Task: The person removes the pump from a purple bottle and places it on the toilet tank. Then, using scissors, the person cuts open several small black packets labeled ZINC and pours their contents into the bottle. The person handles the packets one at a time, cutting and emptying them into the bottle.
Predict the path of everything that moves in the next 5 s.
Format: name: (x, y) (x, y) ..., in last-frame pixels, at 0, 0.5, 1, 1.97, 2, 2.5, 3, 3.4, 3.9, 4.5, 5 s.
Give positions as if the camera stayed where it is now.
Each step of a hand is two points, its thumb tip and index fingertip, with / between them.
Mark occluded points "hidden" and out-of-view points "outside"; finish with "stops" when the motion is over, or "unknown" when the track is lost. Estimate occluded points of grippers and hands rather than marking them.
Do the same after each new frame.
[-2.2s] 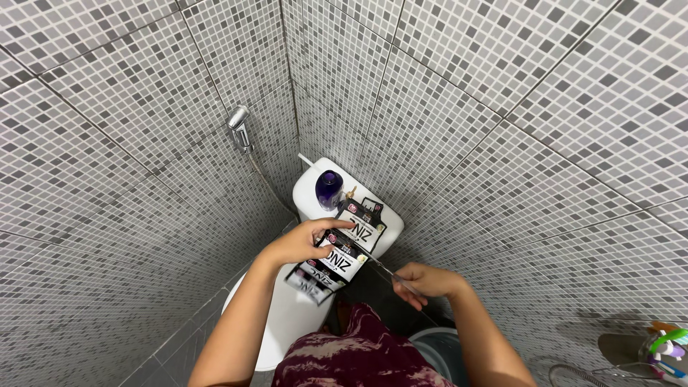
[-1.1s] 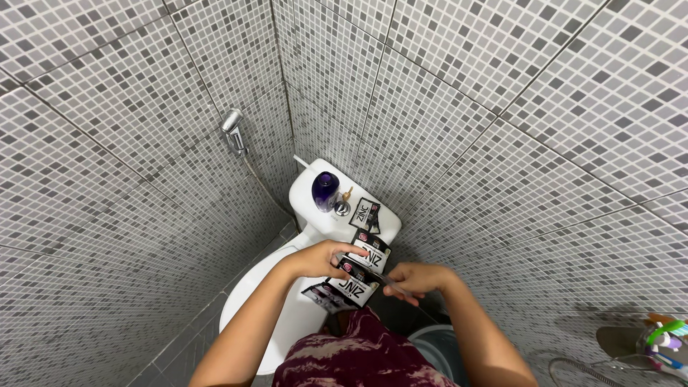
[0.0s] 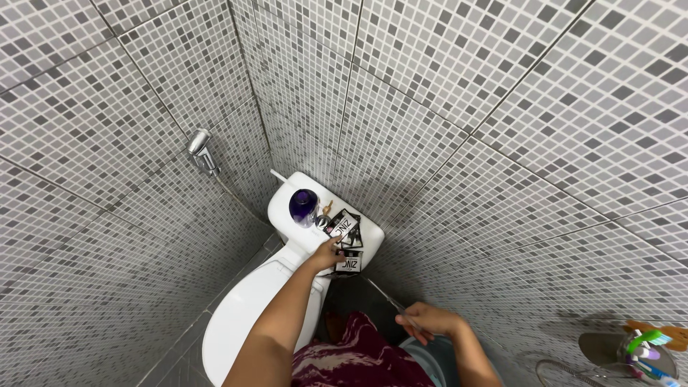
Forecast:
metal scissors: (398, 307) (371, 251) (395, 271) (376, 290) (376, 289) (377, 289) (375, 292) (371, 291) (395, 294) (392, 290) (395, 256)
black and white ZINC packet: (347, 262) (354, 272) (331, 236) (335, 247) (335, 248) (351, 259) (355, 269) (361, 272) (348, 225) (340, 224) (340, 224)
black and white ZINC packet: hidden (353, 293) (319, 266) (320, 275) (320, 275) (336, 285) (341, 292) (345, 298) (350, 247) (347, 256) (352, 256)
black and white ZINC packet: hidden (352, 310) (338, 306) (302, 297) (301, 296) (323, 301) (328, 307) (332, 312) (342, 263) (340, 271) (344, 277)
left hand: (345, 260)/(342, 236) (346, 270)/(343, 246) (313, 265)/(322, 227) (315, 273)/(332, 233) (316, 274)/(333, 234) (331, 285)/(346, 242) (335, 294)/(349, 256) (338, 298)/(353, 262) (351, 250)/(343, 221) (347, 257)/(328, 225) (348, 260)/(349, 234)
right hand: (397, 314)/(413, 330) (366, 259)/(365, 259) (389, 273)/(387, 288) (375, 300)/(385, 306) (374, 300)/(385, 307) (371, 296)/(381, 304) (367, 298)/(383, 306) (369, 298)/(380, 306) (396, 301)/(406, 320) (389, 294)/(400, 312) (385, 267)/(387, 275)

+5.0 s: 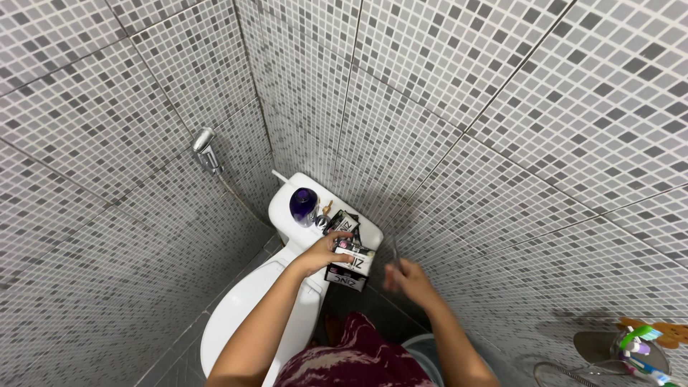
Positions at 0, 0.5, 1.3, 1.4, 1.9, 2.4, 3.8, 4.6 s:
metal scissors: (397, 259) (379, 238) (377, 287) (377, 285) (373, 284) (371, 283) (386, 289) (368, 232)
black and white ZINC packet: (355, 258) (346, 235) (340, 233) (342, 233) (350, 241) (353, 245) (350, 221) (344, 225)
black and white ZINC packet: (346, 278) (334, 270) (319, 265) (320, 265) (326, 272) (332, 277) (361, 246) (341, 253)
left hand: (350, 261)/(352, 237) (331, 264)/(339, 231) (315, 257)/(337, 224) (314, 257)/(338, 224) (322, 265)/(344, 232) (329, 273)/(351, 242) (359, 242)/(348, 218) (338, 248)/(338, 239)
right hand: (387, 269)/(389, 278) (371, 248)/(369, 254) (374, 299)/(382, 303) (372, 298)/(383, 302) (369, 292)/(377, 300) (365, 292)/(374, 301) (386, 295)/(397, 311) (354, 242)/(356, 241)

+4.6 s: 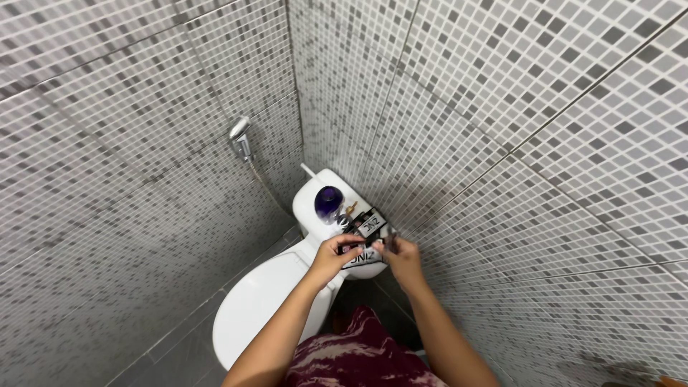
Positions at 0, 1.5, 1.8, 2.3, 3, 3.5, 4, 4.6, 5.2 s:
metal scissors: (391, 239) (356, 237) (350, 257) (350, 250) (363, 246) (382, 235) (378, 237) (371, 242) (374, 221)
black and white ZINC packet: (362, 256) (295, 233) (302, 225) (311, 225) (332, 227) (324, 223) (301, 252) (278, 277) (291, 274)
left hand: (359, 251)/(360, 242) (312, 231)/(307, 222) (320, 223)/(314, 215) (328, 222)/(321, 215) (349, 227)/(345, 220) (341, 224)/(335, 216) (315, 247)/(308, 241) (293, 273)/(287, 268) (305, 272)/(301, 265)
right hand: (376, 246)/(378, 246) (342, 251)/(347, 256) (341, 273)/(351, 278) (342, 265)/(352, 272) (355, 259)/(366, 268) (374, 245)/(386, 256) (374, 248)/(378, 257) (369, 254)/(368, 252) (376, 234)/(383, 233)

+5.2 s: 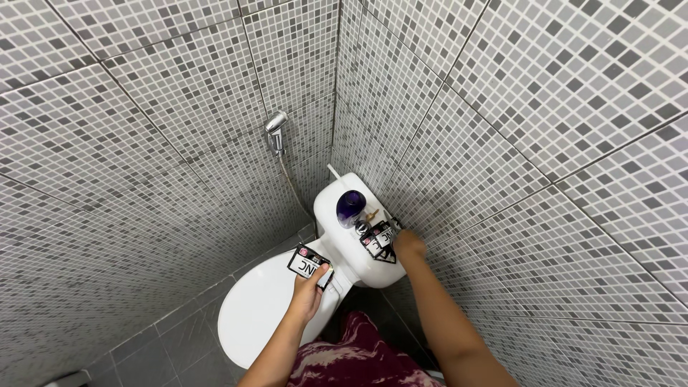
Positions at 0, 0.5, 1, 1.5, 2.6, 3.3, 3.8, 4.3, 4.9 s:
metal scissors: (396, 227) (397, 227) (398, 229) hidden (403, 238) stops
black and white ZINC packet: (311, 267) (315, 264) (317, 263) (319, 240) (367, 220) (369, 217) stops
left hand: (325, 267)/(321, 260) (330, 264)/(325, 257) (333, 263)/(328, 256) (323, 236)/(326, 230) (369, 233)/(367, 222) (369, 213)/(371, 218) (367, 211)/(370, 218) stops
right hand: (396, 240)/(403, 240) (400, 236)/(405, 234) (399, 236)/(402, 237) (380, 233)/(382, 227) (376, 213)/(370, 206) (376, 213)/(371, 212) (374, 210)/(371, 211) (372, 208)/(373, 209) (370, 206)/(373, 208)

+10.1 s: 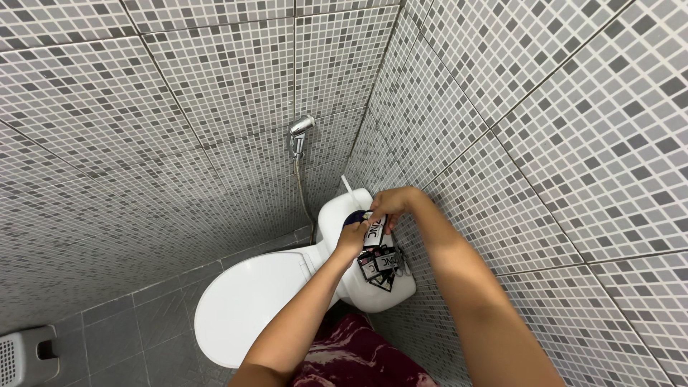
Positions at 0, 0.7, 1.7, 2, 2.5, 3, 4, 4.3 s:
metal scissors: (404, 263) (404, 263) (404, 263) (404, 263) hidden hidden (388, 271) (398, 273)
black and white ZINC packet: (374, 229) (373, 228) (370, 231) (378, 239) (360, 240) (347, 250) (360, 240) (384, 242)
left hand: (367, 221)/(370, 234) (367, 219)/(374, 230) (367, 224)/(359, 235) (362, 235)/(373, 236) (357, 248)/(361, 239) (357, 261)/(359, 253) (375, 247)/(374, 240) (396, 251)/(393, 245)
right hand: (371, 221)/(374, 225) (369, 217)/(376, 225) (374, 224)/(379, 230) (384, 230)/(379, 230) (383, 249)/(376, 242) (399, 247)/(399, 241) (382, 287)/(385, 288) (390, 283)/(395, 290)

